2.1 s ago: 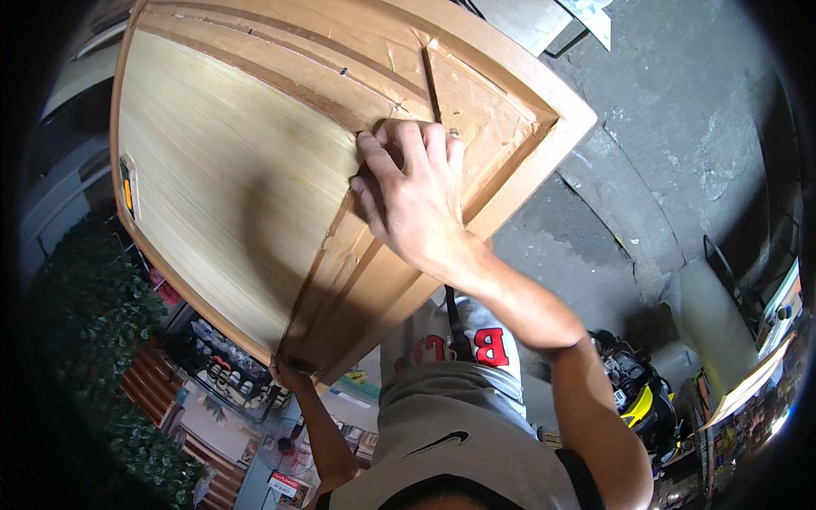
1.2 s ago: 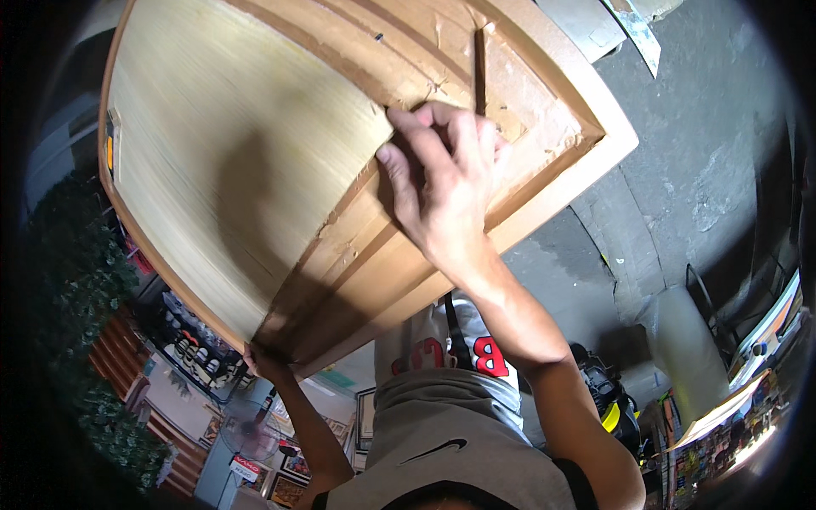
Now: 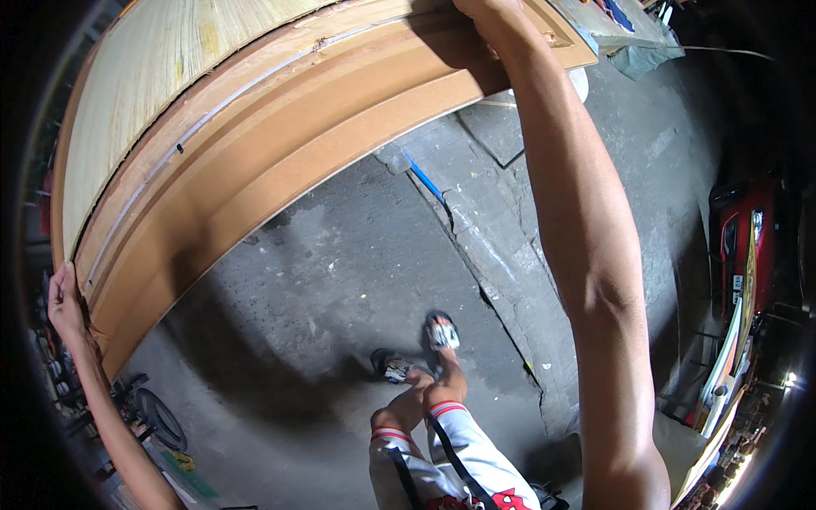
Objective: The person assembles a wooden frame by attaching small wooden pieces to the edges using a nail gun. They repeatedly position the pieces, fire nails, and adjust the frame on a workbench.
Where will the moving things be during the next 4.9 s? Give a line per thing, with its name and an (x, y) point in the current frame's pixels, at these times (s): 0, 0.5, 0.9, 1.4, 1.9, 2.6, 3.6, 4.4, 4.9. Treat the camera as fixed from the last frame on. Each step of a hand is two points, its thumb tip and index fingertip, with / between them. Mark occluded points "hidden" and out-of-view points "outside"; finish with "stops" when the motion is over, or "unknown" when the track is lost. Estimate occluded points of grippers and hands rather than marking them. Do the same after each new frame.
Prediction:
wooden frame with plywood backing: (217, 76) (225, 120) (222, 94) (219, 98) (201, 80) (233, 23) stops
left hand: (67, 269)/(67, 266) (65, 262)/(63, 260) (70, 250)/(69, 246) (74, 251)/(73, 246) (90, 264)/(94, 264) (297, 31)/(301, 11) (408, 30)/(403, 14) (417, 15)/(408, 5) (422, 13)/outside
right hand: outside outside outside outside outside (430, 37)/(434, 34) (614, 21)/(553, 13) (508, 66)/(508, 63) (510, 51)/(511, 49)

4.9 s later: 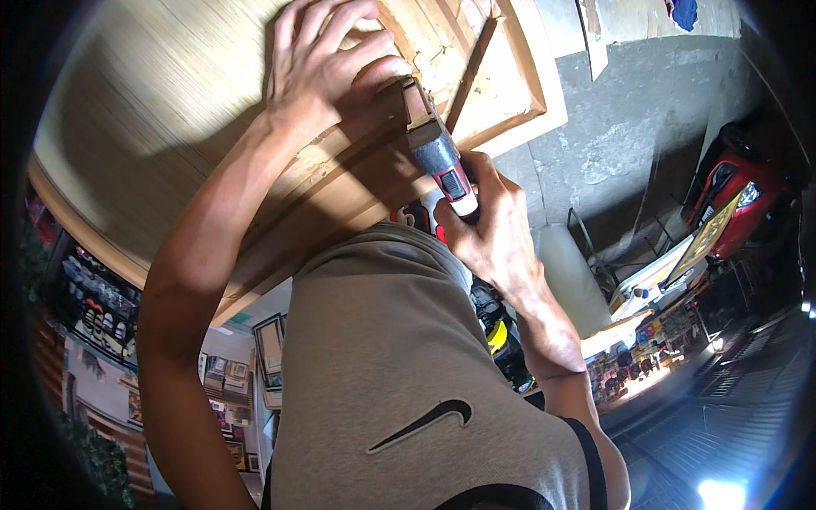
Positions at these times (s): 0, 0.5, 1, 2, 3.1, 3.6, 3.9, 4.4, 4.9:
dark red nail gun: (433, 148) (428, 146) (427, 148) (541, 217) (537, 255) (545, 282) (563, 304) (623, 382) (617, 426)
left hand: (398, 63)/(387, 37) (399, 64)/(387, 49) (397, 65)/(388, 51) (247, 163)/(307, 78) (384, 454)/(455, 386) (435, 297)/(430, 287) (471, 341)/(452, 327) (481, 387)/(452, 374) (501, 456)/(476, 438)
right hand: (441, 208)/(459, 162) (440, 208)/(456, 162) (432, 205)/(453, 166) (516, 245)/(521, 216) (494, 270)/(507, 244) (503, 279)/(512, 251) (518, 295)/(529, 275) (575, 362)/(607, 320) (586, 382)/(605, 380)

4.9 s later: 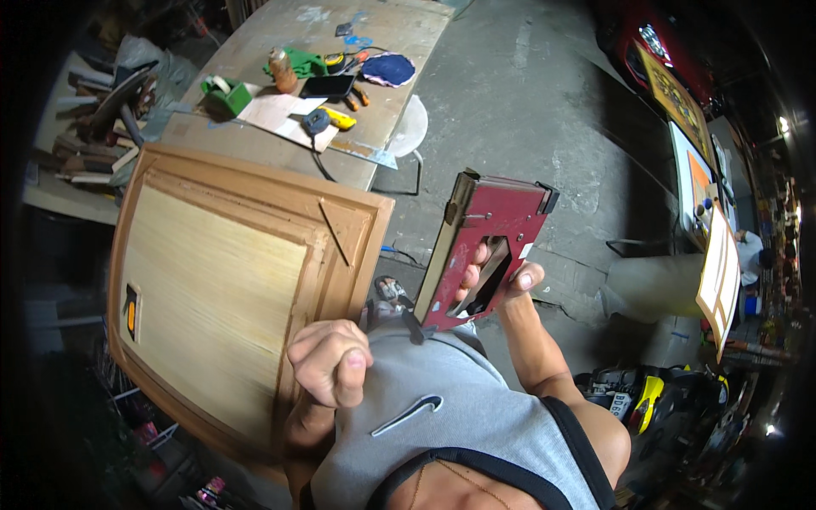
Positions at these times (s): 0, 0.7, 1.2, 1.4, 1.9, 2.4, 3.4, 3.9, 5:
dark red nail gun: (485, 249) (461, 260) (449, 263) (457, 235) (351, 277) (338, 269) (343, 270) (344, 268) (407, 278)
left hand: (358, 345)/(356, 355) (402, 274)/(380, 240) (265, 224)/(269, 214) (377, 262)/(382, 256) (308, 275)/(298, 261) (319, 279)/(306, 268) (321, 277)/(306, 266) (330, 278)/(306, 267) (311, 262)/(302, 265)
right hand: (530, 285)/(483, 254) (507, 297)/(445, 280) (466, 326)/(434, 274) (465, 297)/(450, 258) (374, 302)/(369, 273) (354, 287)/(353, 268) (357, 291)/(352, 269) (359, 290)/(352, 268) (419, 317)/(411, 291)

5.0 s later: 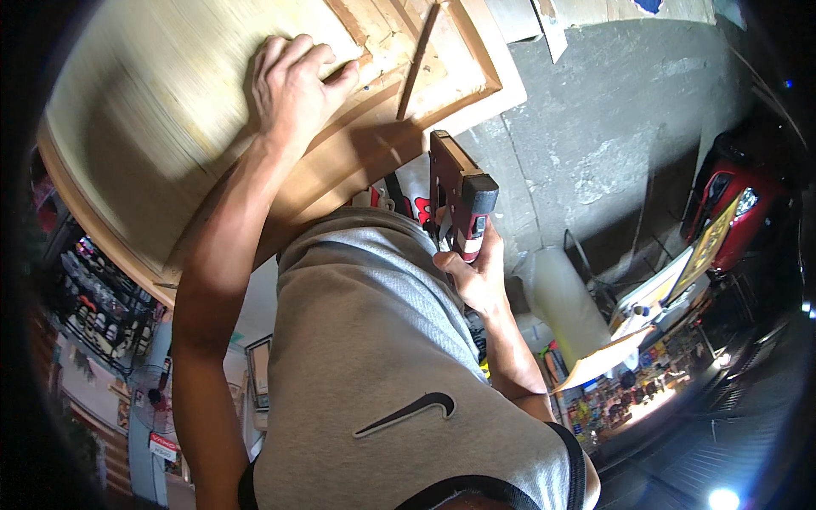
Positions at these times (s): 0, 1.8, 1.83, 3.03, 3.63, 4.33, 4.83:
dark red nail gun: (459, 198) (447, 234) (449, 232) (432, 241) (449, 236) (400, 144) (482, 183)
left hand: (346, 66)/(330, 62) (335, 67)/(328, 49) (336, 68)/(330, 51) (322, 43)/(328, 34) (305, 49)/(314, 35) (331, 63)/(345, 49) (353, 90)/(356, 59)
right hand: (438, 257)/(449, 215) (425, 281)/(440, 238) (425, 280)/(440, 237) (410, 275)/(423, 241) (429, 267)/(437, 243) (411, 208)/(420, 155) (455, 241)/(467, 204)

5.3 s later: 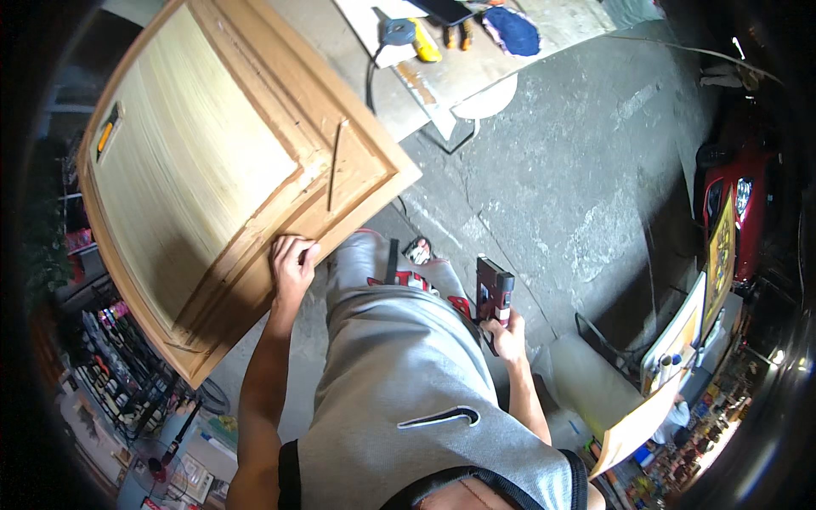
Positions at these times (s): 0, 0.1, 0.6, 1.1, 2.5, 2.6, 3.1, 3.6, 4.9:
dark red nail gun: (493, 293) (517, 298) (578, 273) (621, 209) (496, 272) (462, 237) (191, 149) (181, 169) (181, 169)
small white card: hidden hidden (382, 16) (344, 19) (306, 207) (299, 242) (189, 306) (154, 312) (283, 389)
left hand: (316, 244)/(312, 245) (322, 240)/(318, 241) (442, 98)/(426, 109) (333, 25)/(322, 33) (299, 213)/(288, 203) (292, 242)/(286, 229) (201, 290)/(198, 272) (186, 290)/(178, 269) (288, 337)/(288, 339)
right hand: (485, 325)/(488, 308) (505, 325)/(508, 312) (566, 289)/(566, 280) (614, 223)/(611, 218) (491, 299)/(493, 282) (457, 277)/(464, 236) (198, 177)/(195, 130) (190, 274)/(193, 270) (299, 336)/(303, 330)

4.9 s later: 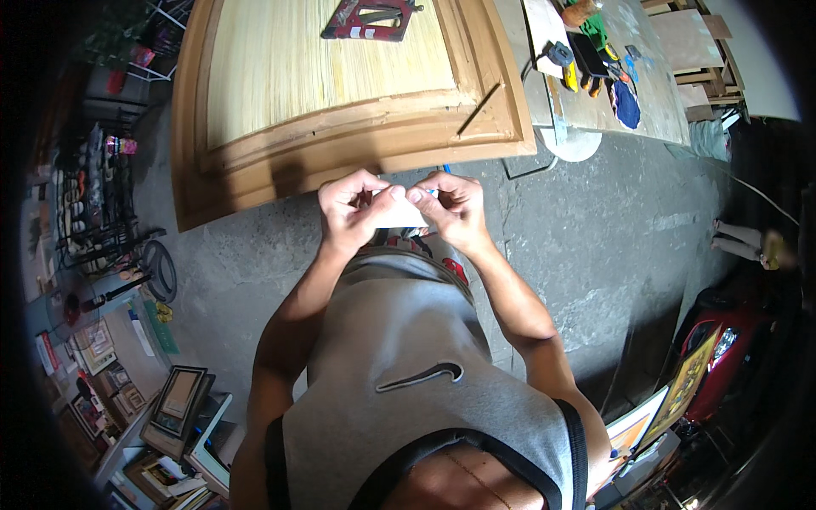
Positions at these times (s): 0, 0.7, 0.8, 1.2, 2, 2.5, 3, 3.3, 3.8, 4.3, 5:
small white card: (400, 210) (373, 97) (380, 107) (433, 127) (442, 118) stops
left hand: (394, 191)/(388, 195) (363, 93)/(365, 96) (371, 99)/(373, 98) (427, 122)/(423, 120) (435, 119)/(433, 99) (426, 113)/(430, 97) (422, 114)/(429, 96) (424, 110)/(430, 95) (427, 108)/(424, 89) (427, 107)/(426, 96) (428, 110)/(429, 103)
right hand: (407, 195)/(409, 196) (367, 66)/(380, 77) (380, 88)/(387, 99) (437, 127)/(440, 134) (447, 119)/(452, 108) (444, 117)/(450, 107) (445, 116)/(447, 108) (445, 114)/(448, 105) stops

